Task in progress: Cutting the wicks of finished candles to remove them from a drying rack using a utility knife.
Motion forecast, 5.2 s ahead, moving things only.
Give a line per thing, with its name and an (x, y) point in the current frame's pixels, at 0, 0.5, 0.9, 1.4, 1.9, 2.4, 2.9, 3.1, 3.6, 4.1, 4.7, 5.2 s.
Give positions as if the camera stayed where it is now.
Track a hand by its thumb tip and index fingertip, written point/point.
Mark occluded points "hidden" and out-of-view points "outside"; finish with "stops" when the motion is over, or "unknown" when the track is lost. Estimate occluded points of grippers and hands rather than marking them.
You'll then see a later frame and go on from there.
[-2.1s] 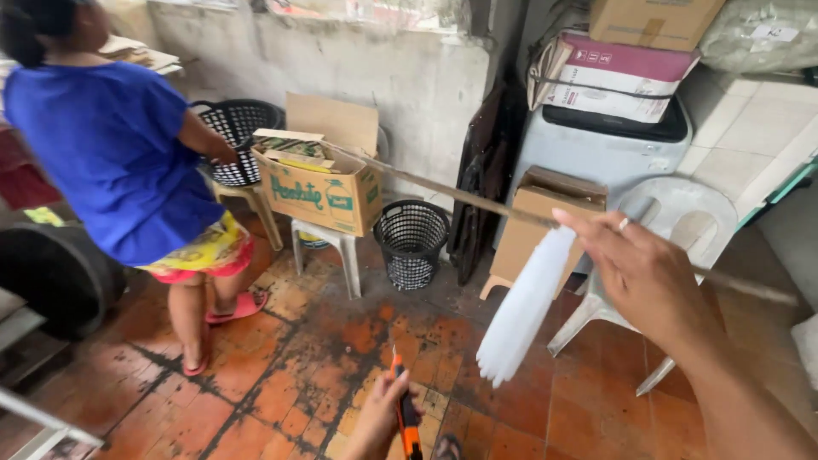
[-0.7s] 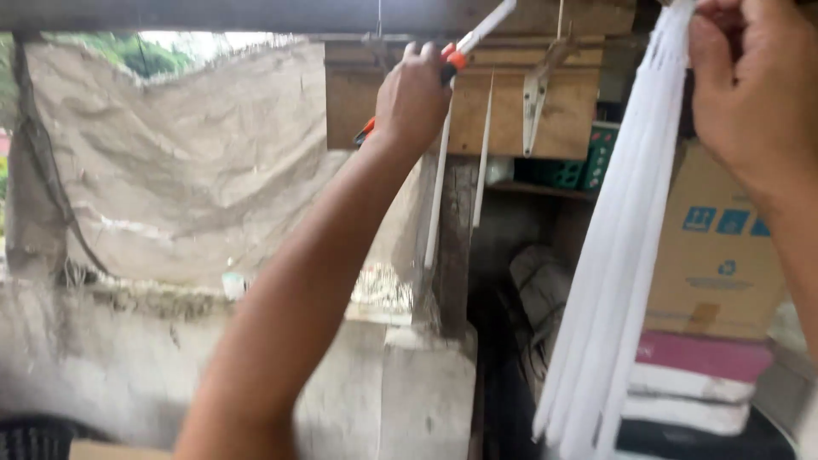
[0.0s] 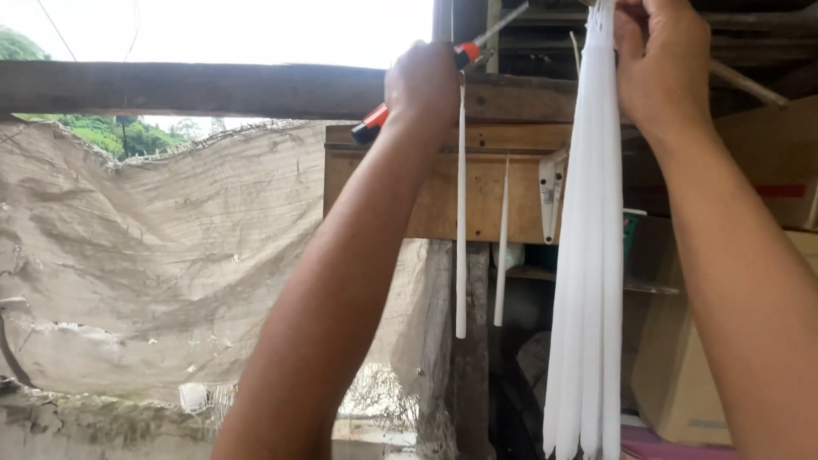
orange and black utility knife: (447, 66) (177, 69) (181, 71) (481, 61) (494, 125) (490, 198) (506, 200) (499, 209) (432, 434) (430, 416) (448, 426) (468, 417)
wooden stick with a bunch of white candles: (588, 243) (486, 259) (456, 282) (494, 288) (494, 288) (483, 281) (493, 293) (492, 290) (489, 274) (489, 273) (493, 273) (488, 261)
thin stick with a single white candle: (461, 217) (148, 264) (184, 275) (510, 250) (491, 264) (508, 269) stops
left hand: (451, 76)/(447, 67) (210, 86)/(195, 74) (220, 102)/(213, 106) (473, 85)/(471, 80) (476, 133)/(478, 123) (498, 226)/(476, 214) (514, 220)/(491, 203) (531, 221)/(493, 230) (438, 450)/(436, 430) (435, 437)/(418, 406) (453, 444)/(431, 422) (473, 441)/(451, 416)
right hand: (620, 17)/(609, 6) (509, 90)/(511, 93) (488, 126)/(508, 143) (511, 150)/(486, 167) (515, 205)/(505, 238) (501, 251)/(511, 265) (513, 259)/(488, 266) (525, 241)/(480, 272) (494, 334)/(481, 343) (515, 352)/(469, 384) (512, 451)/outside unknown

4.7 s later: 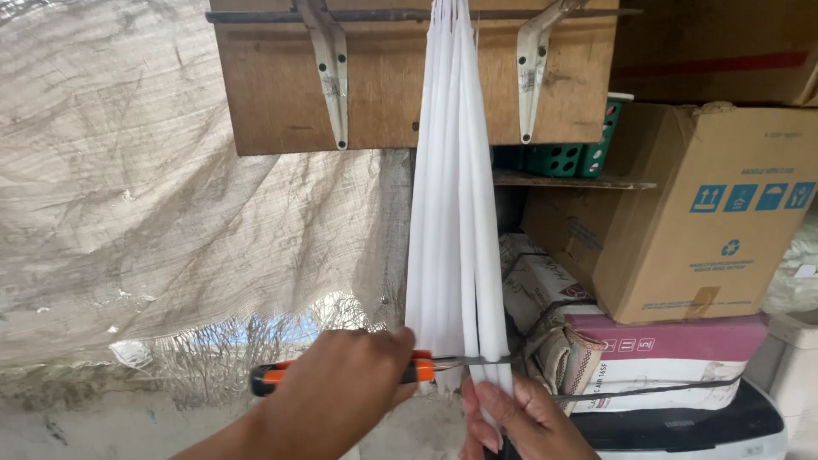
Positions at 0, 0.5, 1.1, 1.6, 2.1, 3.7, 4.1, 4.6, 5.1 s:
orange and black utility knife: (409, 369) (431, 356) (413, 293) (450, 257) (433, 284) (382, 370) (402, 374) (422, 395) (419, 320)
wooden stick with a bunch of white candles: (452, 198) (446, 182) (446, 182) (445, 188) (444, 204) (444, 200) (456, 202) (444, 186) (444, 186)
left hand: (416, 387)/(390, 368) (438, 380)/(412, 358) (430, 304)/(418, 297) (465, 272)/(428, 284) (471, 302)/(422, 311) (350, 366)/(355, 369) (383, 373)/(378, 373) (406, 390)/(406, 394) (427, 326)/(416, 326)

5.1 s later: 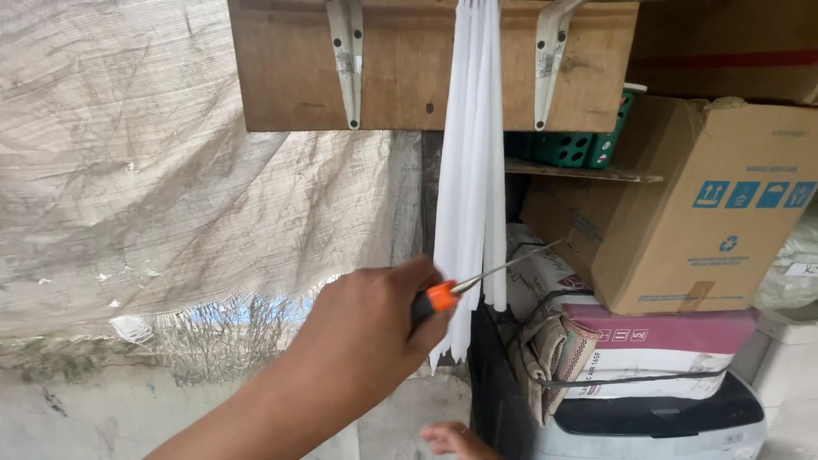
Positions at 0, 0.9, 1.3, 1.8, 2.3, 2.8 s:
orange and black utility knife: (436, 300) (427, 253) (410, 416) (440, 248) (463, 228) (425, 246)
wooden stick with a bunch of white candles: (472, 172) (466, 171) (459, 180) (473, 164) (466, 165) (472, 193)
left hand: (444, 306)/(432, 306) (447, 267)/(410, 270) (439, 443)/(393, 418) (471, 272)/(450, 264) (464, 235)/(441, 252) (449, 266)/(416, 266)
right hand: outside/(425, 431) (506, 285)/(507, 259) (498, 289)/(497, 306) (493, 317)/(505, 321) (422, 325)/(428, 281) (435, 380)/(441, 386)

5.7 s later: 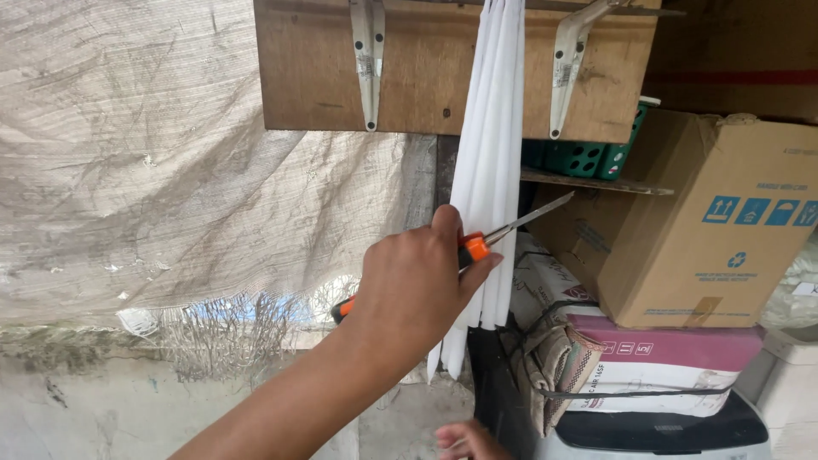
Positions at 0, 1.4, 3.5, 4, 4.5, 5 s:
orange and black utility knife: (468, 250) (447, 291) (349, 369) (428, 256) (472, 239) (480, 241)
wooden stick with a bunch of white candles: (488, 172) (488, 202) (481, 169) (481, 169) (477, 158) (488, 164)
left hand: (498, 257)/(450, 251) (483, 323)/(449, 277) (344, 377)/(328, 385) (448, 270)/(435, 266) (481, 253)/(457, 247) (499, 256)/(461, 256)
right hand: outside/(442, 432) (502, 262)/(460, 259) unknown

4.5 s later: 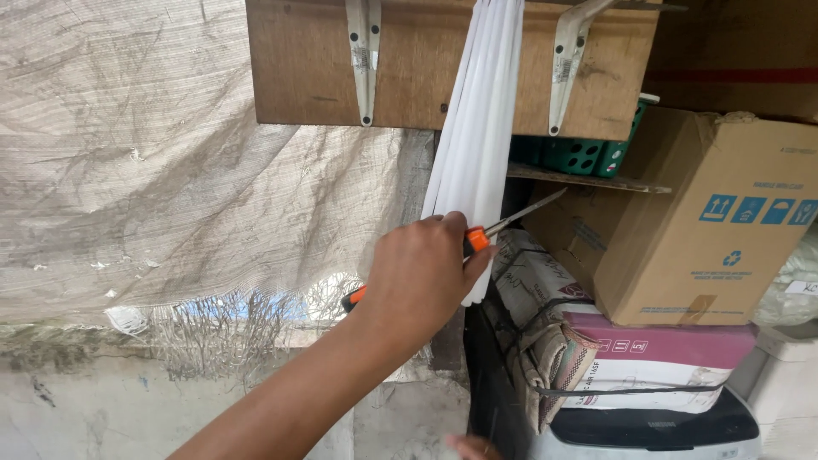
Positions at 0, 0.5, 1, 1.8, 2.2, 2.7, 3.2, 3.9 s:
orange and black utility knife: (470, 241) (479, 244) (423, 292) (395, 356) (397, 356) (403, 339) (346, 304) outside
wooden stick with a bunch of white candles: (476, 160) (487, 166) (471, 198) (486, 204) (486, 191) (470, 164) (470, 164) (466, 157)
thin stick with a single white candle: (512, 176) (512, 176) (512, 176) (512, 176) (512, 176) (512, 176) (500, 161) (485, 145)
left hand: (479, 256)/(455, 249) (497, 259)/(459, 259) (454, 323)/(426, 281) (360, 348)/(373, 352) (362, 352)/(375, 352) (381, 338)/(393, 334) (357, 297)/(323, 312) outside

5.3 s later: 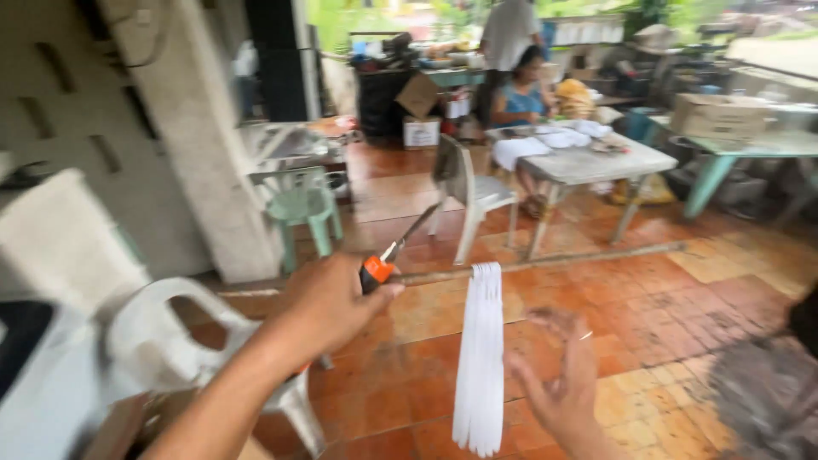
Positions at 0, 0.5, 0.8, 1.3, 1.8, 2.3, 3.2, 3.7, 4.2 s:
orange and black utility knife: (374, 272) (619, 142) (654, 94) (686, 63) (702, 100) (721, 136) outside outside outside
wooden stick with a bunch of white candles: (481, 358) (685, 229) (707, 160) (710, 118) (741, 121) (741, 143) outside outside outside
left hand: (398, 288)/(397, 288) (638, 154)/(626, 161) (671, 101)/(659, 105) (697, 71)/(696, 70) (708, 104)/(712, 102) (728, 138)/(726, 138) outside outside outside
right hand: (511, 355)/(535, 319) (691, 272)/(669, 275) (696, 205)/(681, 205) (677, 174)/(672, 174) (705, 214)/(716, 205) (765, 128)/(770, 126) outside outside outside

